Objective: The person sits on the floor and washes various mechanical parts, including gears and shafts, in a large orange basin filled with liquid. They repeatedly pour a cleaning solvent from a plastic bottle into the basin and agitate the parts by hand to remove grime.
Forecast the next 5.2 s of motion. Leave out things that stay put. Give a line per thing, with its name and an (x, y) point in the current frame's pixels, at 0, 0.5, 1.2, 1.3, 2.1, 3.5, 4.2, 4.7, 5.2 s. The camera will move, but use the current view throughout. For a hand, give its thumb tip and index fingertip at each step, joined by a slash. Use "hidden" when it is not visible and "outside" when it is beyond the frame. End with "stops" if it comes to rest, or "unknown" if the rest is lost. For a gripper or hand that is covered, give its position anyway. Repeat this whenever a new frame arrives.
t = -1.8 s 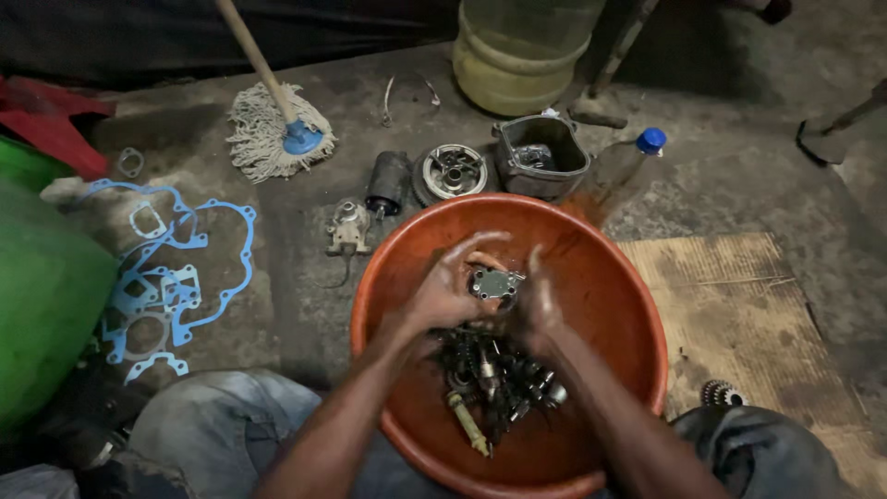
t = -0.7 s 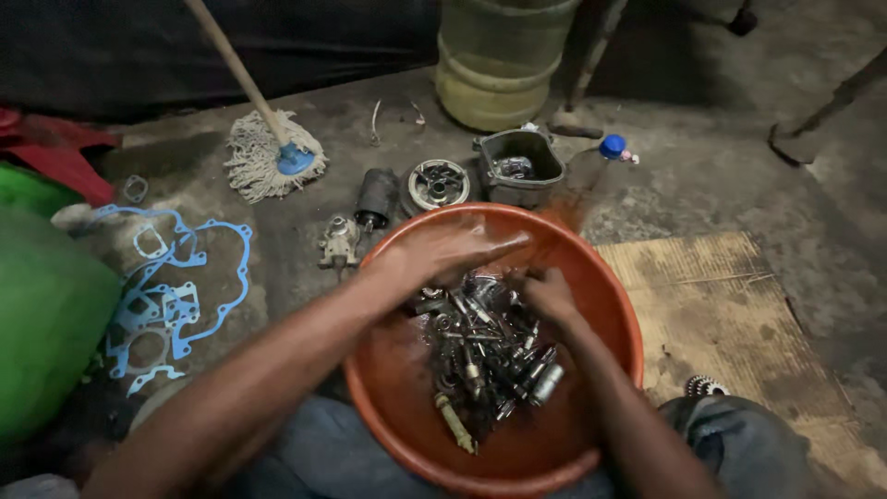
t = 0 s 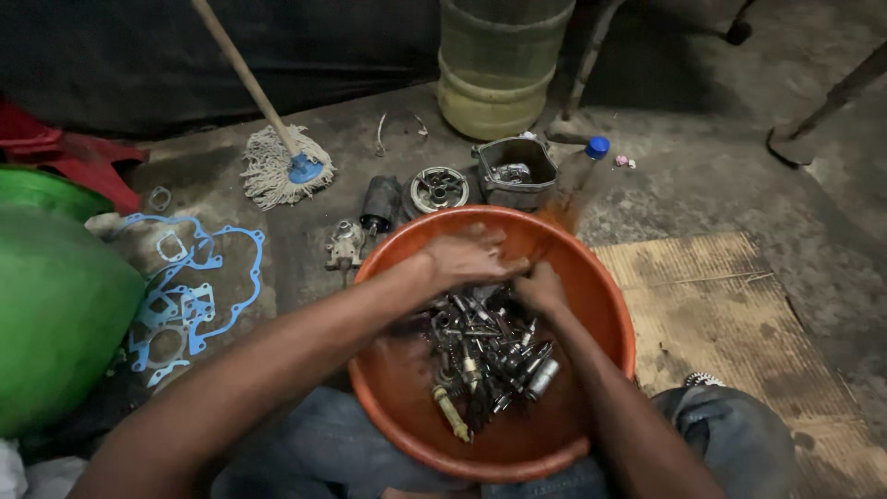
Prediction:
round gear with metal pump housing: hidden hidden hidden (525, 257) (679, 326) (656, 302) stops
left hand: (492, 269)/(524, 266) (487, 284)/(525, 274) (480, 282)/(488, 250) (535, 267)/(529, 239) (684, 303)/(665, 306) (429, 301)/(431, 296) (440, 247)/(459, 260) (453, 265)/(465, 291) (449, 260)/(475, 275)
right hand: (509, 272)/(514, 273) (511, 267)/(517, 265) (551, 270)/(551, 263) (605, 253)/(601, 248) (695, 274)/(709, 290) (511, 295)/(523, 295) (485, 275)/(498, 259) (460, 286)/(482, 268) (461, 290)/(474, 280)

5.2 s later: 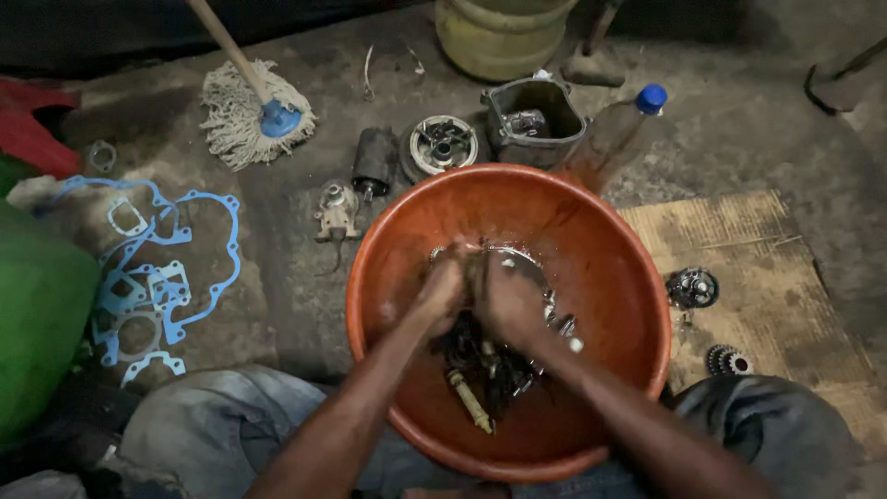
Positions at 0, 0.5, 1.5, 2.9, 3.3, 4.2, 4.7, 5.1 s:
dark scrubbing pad: hidden hidden (511, 268) (518, 257) (479, 256) (517, 263) (472, 263) (525, 250)
left hand: (457, 239)/(485, 253) (464, 239)/(493, 248) (440, 234)/(465, 234) (464, 268)/(466, 234) (461, 254)/(467, 242) (457, 242)/(457, 236) (451, 249)/(455, 247) (426, 233)/(445, 235)
right hand: (474, 275)/(487, 261) (478, 268)/(495, 242) (516, 266)/(524, 256) (509, 256)/(514, 247) (481, 252)/(481, 243) (523, 265)/(534, 261) (470, 266)/(487, 237) (526, 245)/(541, 238)

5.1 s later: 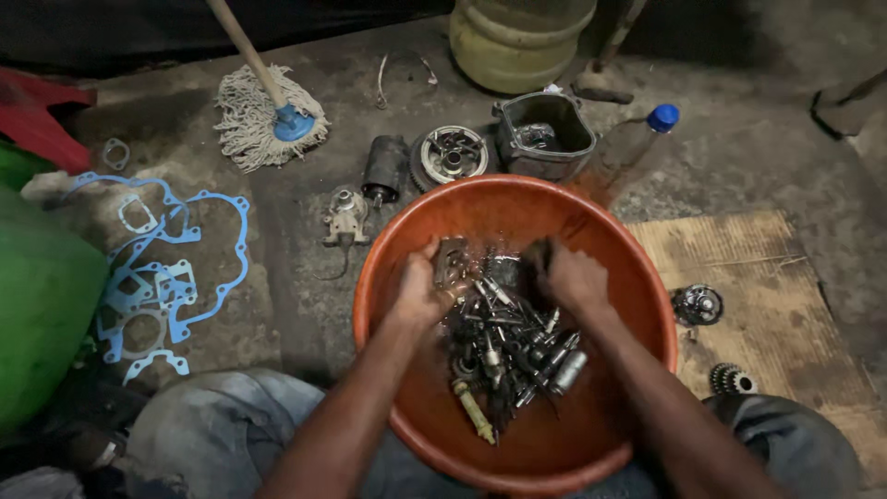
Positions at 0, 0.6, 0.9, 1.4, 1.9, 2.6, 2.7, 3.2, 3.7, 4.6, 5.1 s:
plastic solvent bottle with blue cap: (624, 157) (624, 157) (624, 157) (624, 157) (624, 157) (624, 157) (624, 157) (624, 157) (624, 157) (624, 157) (612, 172)
small flat metal plate: (450, 261) hidden hidden hidden hidden (458, 267) (455, 265) (471, 296) (472, 284) (473, 263) (476, 263)
dark scrubbing pad: (535, 258) (476, 259) (473, 262) (476, 262) (492, 257) (517, 276) (520, 279) (484, 263) (498, 256) (531, 281) (531, 281)
left hand: (437, 238)/(455, 241) (462, 237)/(479, 234) (458, 236)/(481, 236) (448, 231)/(487, 243) (468, 241)/(502, 236) (455, 240)/(477, 228) (432, 228)/(476, 233) (474, 245)/(491, 261) (462, 234)/(480, 270) (467, 250)/(484, 246) (476, 240)/(488, 239)
right hand: (536, 254)/(551, 247) (473, 264)/(489, 252) (472, 273)/(493, 246) (477, 268)/(499, 238) (484, 263)/(504, 254) (529, 273)/(544, 262) (521, 275)/(535, 271) (497, 272)/(482, 255) (503, 281)/(491, 256) (644, 184)/(626, 186) (647, 136)/(606, 164)

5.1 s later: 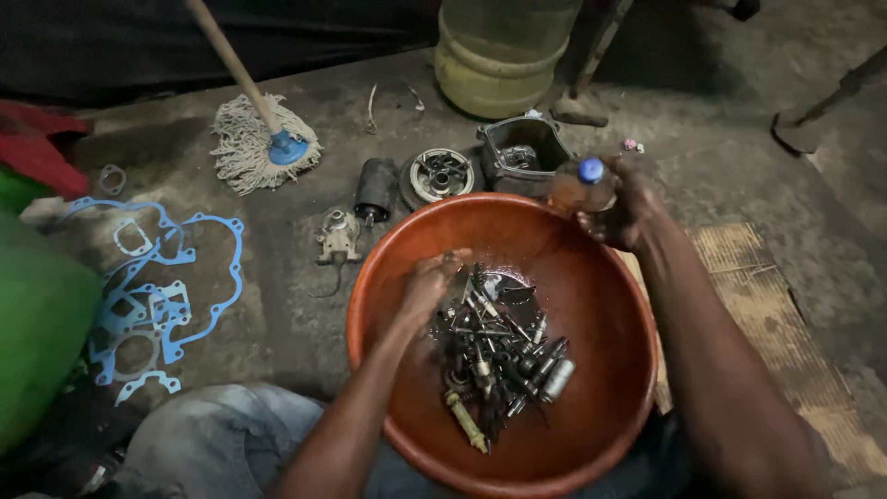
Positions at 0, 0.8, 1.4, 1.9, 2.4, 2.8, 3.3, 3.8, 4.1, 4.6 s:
plastic solvent bottle with blue cap: (582, 190) (601, 182) (602, 178) (598, 186) (581, 199) (587, 197) (573, 202) (574, 206) (584, 194) (583, 194)
small flat metal plate: (458, 278) (462, 279) (464, 280) (454, 261) (442, 273) (445, 275) (442, 278) (444, 269) (448, 267) (451, 273)
left hand: (458, 256)/(470, 255) (449, 266)/(457, 272) (460, 268)/(470, 269) (454, 263)/(461, 240) (438, 246)/(456, 260) (434, 243)/(447, 270) (439, 241)/(458, 258) (432, 248)/(452, 244) (440, 256)/(467, 252) (439, 244)/(468, 243)
right hand: (614, 159)/(579, 184) (551, 229)/(563, 196) (541, 240)/(568, 190) (543, 241)/(558, 212) (520, 255)/(542, 211) (519, 260)/(545, 216) (519, 254)/(526, 228) (508, 268)/(533, 223) (508, 253)/(541, 208) (523, 259)/(546, 215)

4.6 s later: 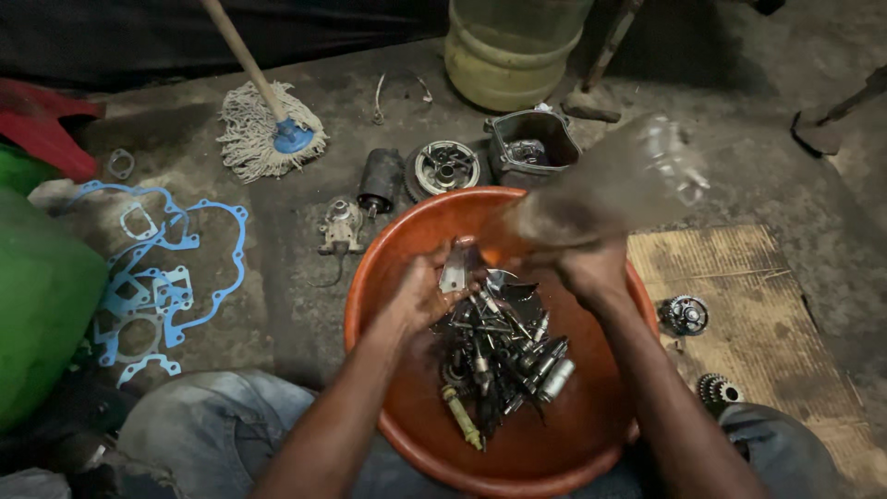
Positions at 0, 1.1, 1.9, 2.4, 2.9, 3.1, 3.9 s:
plastic solvent bottle with blue cap: (593, 194) (618, 172) (624, 166) stops
small flat metal plate: (456, 270) hidden hidden hidden hidden (651, 298) (651, 298)
left hand: (445, 240)/(475, 240) (443, 257)/(441, 250) (663, 260)/(661, 262) (693, 294)/(694, 293) (465, 278)/(477, 266) (446, 285)/(450, 264) (463, 303)/(468, 297)
right hand: (530, 258)/(554, 214) (650, 183)/(618, 199) (762, 256)/(758, 261) (743, 266)/(746, 277) (561, 279)/(565, 262) (516, 308)/(510, 286) (522, 296)/(535, 290)

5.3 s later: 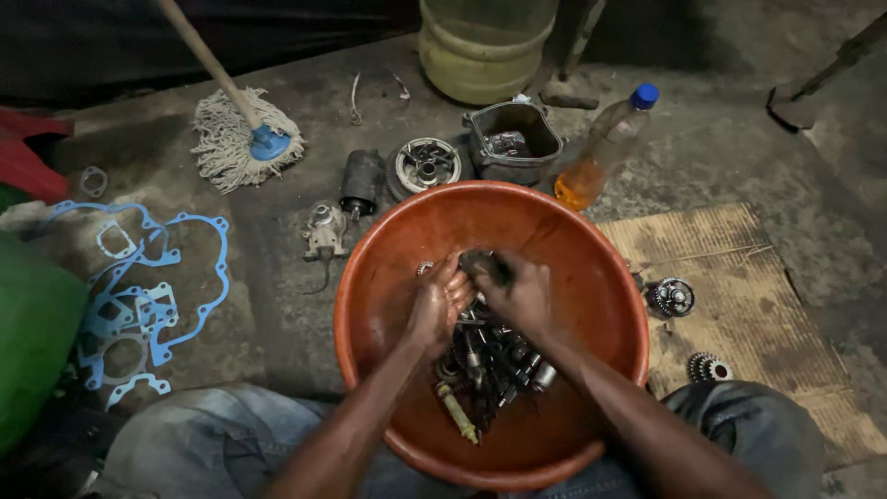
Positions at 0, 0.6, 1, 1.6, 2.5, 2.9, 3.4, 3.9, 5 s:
dark scrubbing pad: (481, 265) (479, 273) (484, 267) (507, 263) (465, 270) (461, 269) (478, 261) (485, 258) (454, 267)
thin metal shaft: hidden hidden hidden (450, 266) (458, 284) stops
left hand: (450, 254)/(465, 263) (452, 255)/(473, 261) (444, 250)/(462, 251) (442, 258)/(454, 255) (440, 242)/(464, 252) (449, 249)/(474, 276) (450, 250)/(470, 285) (451, 254)/(464, 287) (442, 252)/(463, 285)
right hand: (478, 276)/(479, 258) (477, 272)/(477, 261) (492, 258)/(483, 261) (497, 270)/(496, 258) (468, 303)/(451, 273) (480, 287)/(461, 264) (482, 270)/(469, 255) (503, 264)/(480, 250) (482, 272)/(462, 258)

